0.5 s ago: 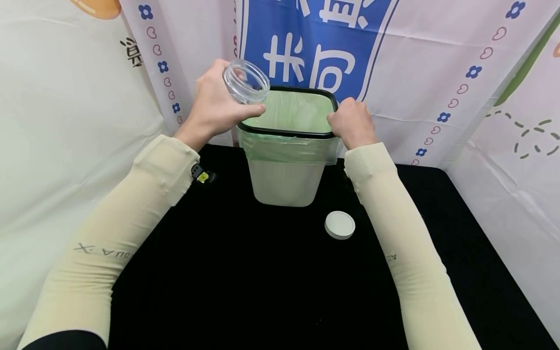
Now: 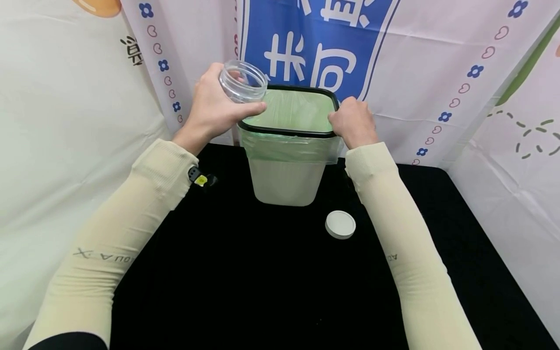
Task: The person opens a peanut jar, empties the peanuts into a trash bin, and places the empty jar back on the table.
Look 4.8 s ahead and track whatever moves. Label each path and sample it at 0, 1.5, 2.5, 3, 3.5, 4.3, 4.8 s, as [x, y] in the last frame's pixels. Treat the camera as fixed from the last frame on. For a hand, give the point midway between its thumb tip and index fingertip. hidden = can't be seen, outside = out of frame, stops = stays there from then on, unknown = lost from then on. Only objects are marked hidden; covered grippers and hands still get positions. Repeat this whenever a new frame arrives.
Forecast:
clear plastic jar: [242, 85] [247, 111] [244, 138] [247, 151] [252, 162] [262, 178] [267, 185]
left hand: [244, 90] [253, 111] [249, 138] [252, 151] [257, 162] [265, 176] [270, 183]

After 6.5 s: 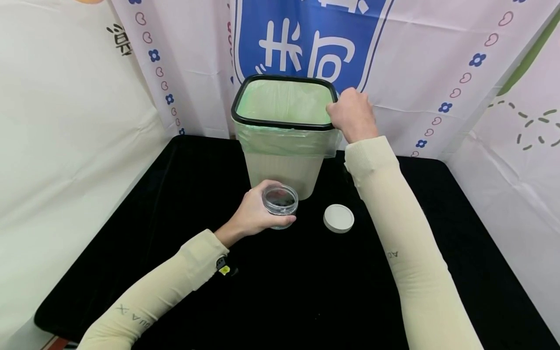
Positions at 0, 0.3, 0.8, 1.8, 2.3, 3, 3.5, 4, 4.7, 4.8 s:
clear plastic jar: [280, 205] [282, 209] [283, 211] [284, 212] [284, 213] stops
left hand: [282, 202] [283, 205] [284, 207] [284, 208] [284, 209] [284, 210] [284, 209] [281, 206] [270, 200] [269, 200]
right hand: [329, 111] [329, 111] [329, 111] [329, 112] [328, 112] [329, 112] [330, 112] [331, 110] [337, 97] [339, 96]

